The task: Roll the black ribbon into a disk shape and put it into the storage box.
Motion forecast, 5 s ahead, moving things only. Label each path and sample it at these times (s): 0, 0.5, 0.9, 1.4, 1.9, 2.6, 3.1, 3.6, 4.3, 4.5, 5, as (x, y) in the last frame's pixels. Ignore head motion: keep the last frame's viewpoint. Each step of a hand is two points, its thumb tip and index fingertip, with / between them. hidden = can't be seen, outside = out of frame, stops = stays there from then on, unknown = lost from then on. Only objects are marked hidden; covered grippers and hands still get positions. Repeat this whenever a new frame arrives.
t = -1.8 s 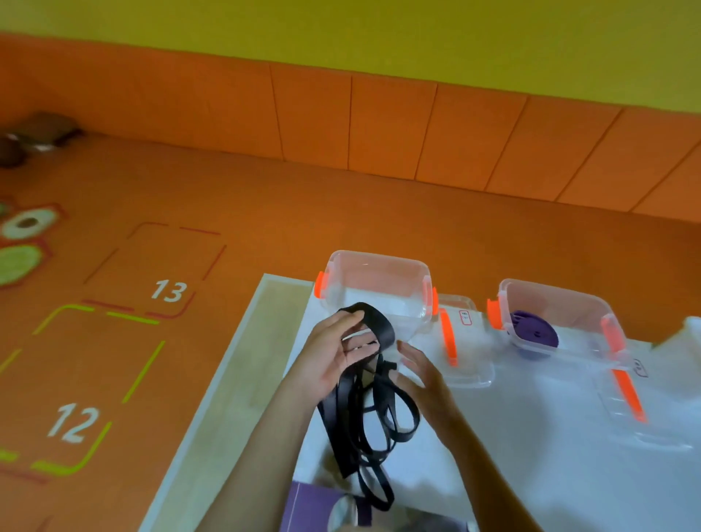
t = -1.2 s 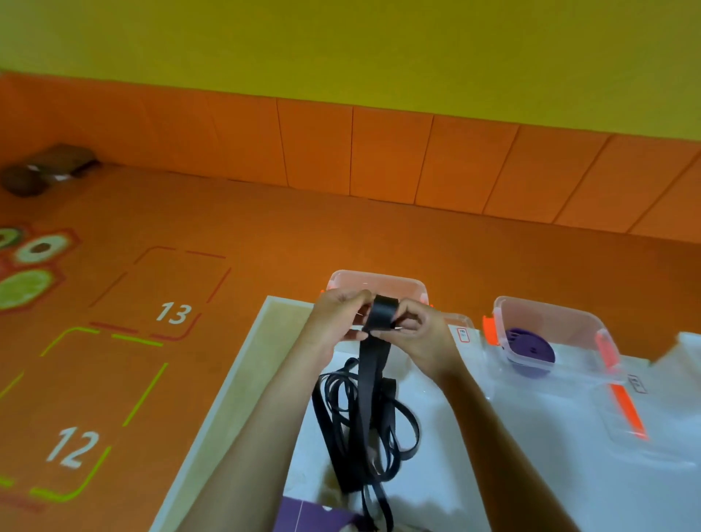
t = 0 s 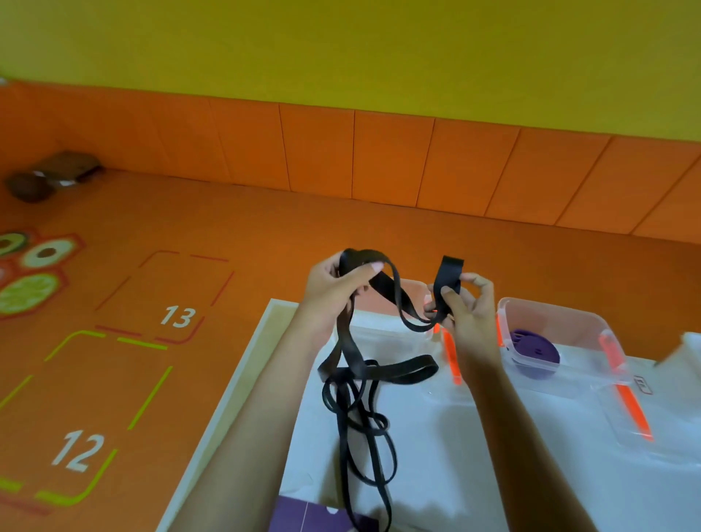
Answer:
wide black ribbon: (367, 313) (374, 322) (363, 375) (380, 380) (388, 364) (386, 363) (386, 359) (383, 360) (380, 363) (374, 370) (376, 372)
left hand: (380, 268)/(368, 277) (382, 299)/(367, 298) (341, 390)/(332, 382) (404, 368)/(390, 331) (399, 355)/(392, 322) (407, 356)/(395, 337) (402, 356)/(395, 336) (402, 355)/(398, 333) (397, 359)/(384, 335) (391, 360)/(380, 341) (400, 341)/(399, 323)
right hand: (447, 290)/(457, 277) (459, 291)/(477, 277) (436, 315)/(443, 296) (407, 336)/(419, 319) (402, 339)/(418, 317) (404, 337)/(413, 326) (411, 333)/(417, 331) (411, 344)/(404, 349) (399, 346)/(398, 337) (397, 344)/(393, 341) (415, 342)/(408, 325)

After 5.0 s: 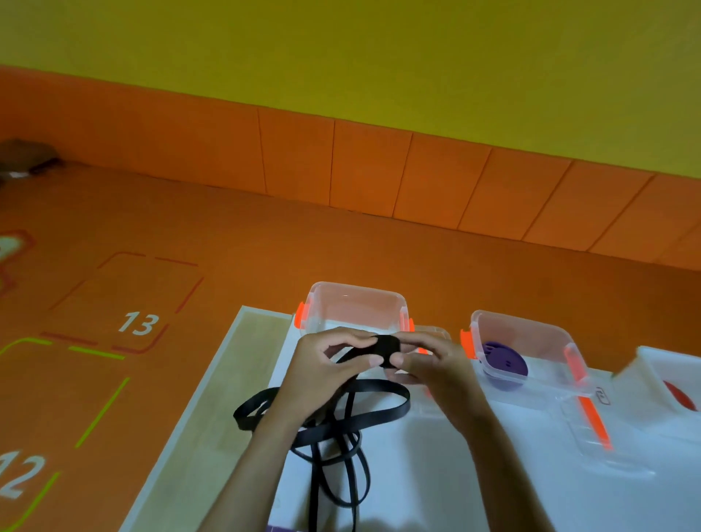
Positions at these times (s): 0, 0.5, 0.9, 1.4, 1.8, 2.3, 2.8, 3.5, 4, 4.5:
wide black ribbon: (353, 389) (344, 382) (349, 382) (356, 379) (358, 376) (357, 378) (356, 379) (356, 379) (353, 380) (351, 381)
left hand: (379, 357)/(377, 338) (377, 334)/(356, 311) (375, 332)/(373, 325) (382, 335)/(387, 315) (391, 333)/(382, 316) (390, 349)/(393, 321) (379, 349)/(378, 327) (386, 343)/(387, 325) (378, 329)/(376, 321) (343, 334)/(340, 328)
right hand: (393, 357)/(386, 340) (390, 340)/(388, 317) (378, 341)/(385, 308) (391, 335)/(394, 320) (401, 333)/(399, 315) (395, 355)/(393, 332) (381, 353)/(381, 329) (391, 348)/(387, 334) (383, 372)/(384, 351) (422, 343)/(431, 328)

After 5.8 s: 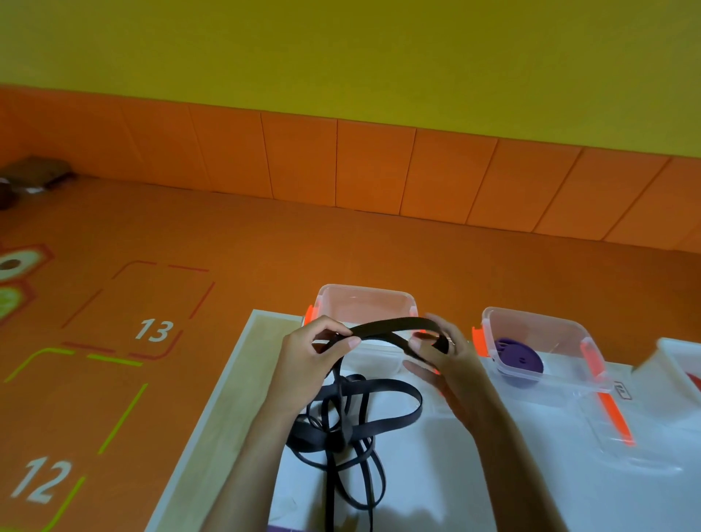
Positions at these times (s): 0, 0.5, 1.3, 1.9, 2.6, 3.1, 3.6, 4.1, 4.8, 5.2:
wide black ribbon: (359, 382) (361, 389) (364, 398) (365, 384) (368, 385) (380, 362) (386, 366) (389, 361) (392, 364) (386, 363)
left hand: (356, 337)/(351, 336) (353, 370)/(349, 360) (385, 359)/(375, 326) (388, 343)/(375, 326) (393, 341)/(380, 320) (406, 354)/(392, 328) (412, 361)/(404, 337) (416, 357)/(403, 337) (416, 361)/(408, 333) (409, 357)/(403, 334)
right hand: (411, 338)/(421, 315) (432, 334)/(437, 312) (396, 331)/(407, 328) (394, 328)/(389, 322) (399, 334)/(389, 334) (407, 344)/(397, 349) (413, 341)/(407, 339) (411, 348)/(407, 347) (415, 342)/(408, 345) (407, 348)/(407, 340)

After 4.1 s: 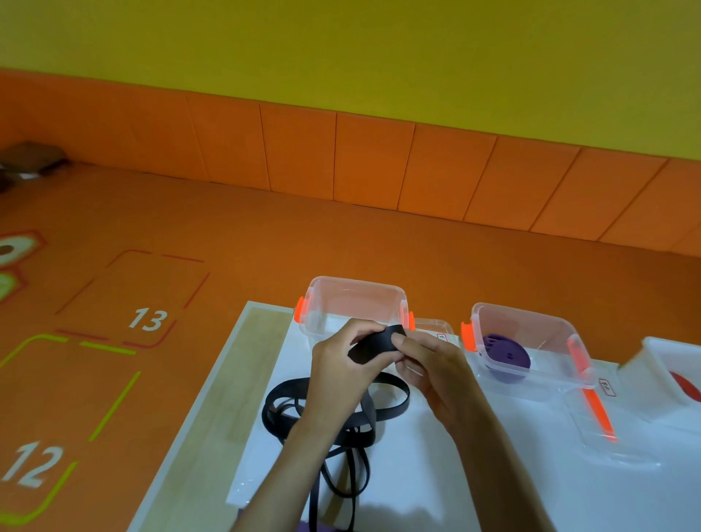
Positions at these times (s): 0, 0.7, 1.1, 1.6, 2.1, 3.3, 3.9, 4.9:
wide black ribbon: (372, 351) (375, 354) (370, 353) (368, 350) (367, 344) (361, 325) (375, 313) (370, 307)
left hand: (398, 348)/(386, 328) (398, 352)/(392, 324) (392, 348)/(386, 325) (377, 338)/(374, 324) (376, 332)/(368, 315) (369, 312)/(371, 287) (388, 312)/(390, 286) (376, 312)/(368, 290)
right hand: (395, 339)/(391, 339) (399, 334)/(392, 336) (392, 339)/(391, 331) (391, 331)/(386, 326) (386, 335)/(383, 317) (378, 318)/(383, 296) (394, 312)/(392, 299) (386, 311)/(384, 288)

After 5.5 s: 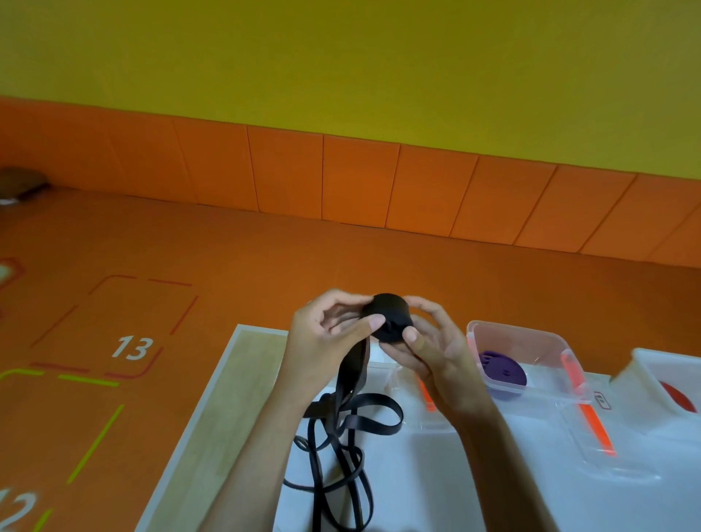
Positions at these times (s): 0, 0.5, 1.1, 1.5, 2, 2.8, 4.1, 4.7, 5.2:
wide black ribbon: (384, 320) (389, 308) (415, 243) (421, 212) (418, 263) (446, 287) (351, 288) (372, 270) (394, 279)
left hand: (378, 322)/(370, 303) (382, 309)/(371, 284) (404, 236)/(401, 214) (412, 198)/(399, 185) (414, 253)/(399, 244) (442, 294)/(427, 270) (334, 288)/(333, 265) (368, 265)/(357, 248) (388, 267)/(372, 241)
right hand: (404, 328)/(398, 303) (398, 312)/(397, 290) (425, 252)/(423, 240) (431, 198)/(425, 195) (428, 271)/(427, 257) (464, 287)/(453, 275) (368, 292)/(371, 280) (386, 281)/(389, 267) (407, 287)/(412, 270)

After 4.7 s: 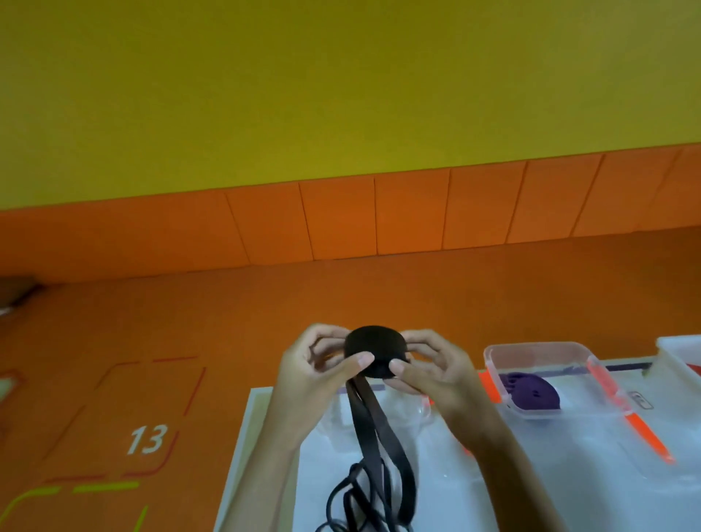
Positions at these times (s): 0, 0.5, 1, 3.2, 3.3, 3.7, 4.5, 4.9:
wide black ribbon: (375, 352) (400, 353) (420, 357) hidden (412, 351) (414, 356) (436, 363) (423, 379)
left hand: (370, 353)/(355, 334) (391, 344)/(368, 317) (407, 350)/(403, 328) unknown
right hand: (392, 362)/(392, 341) (415, 359)/(416, 338) (424, 370)/(420, 344) unknown

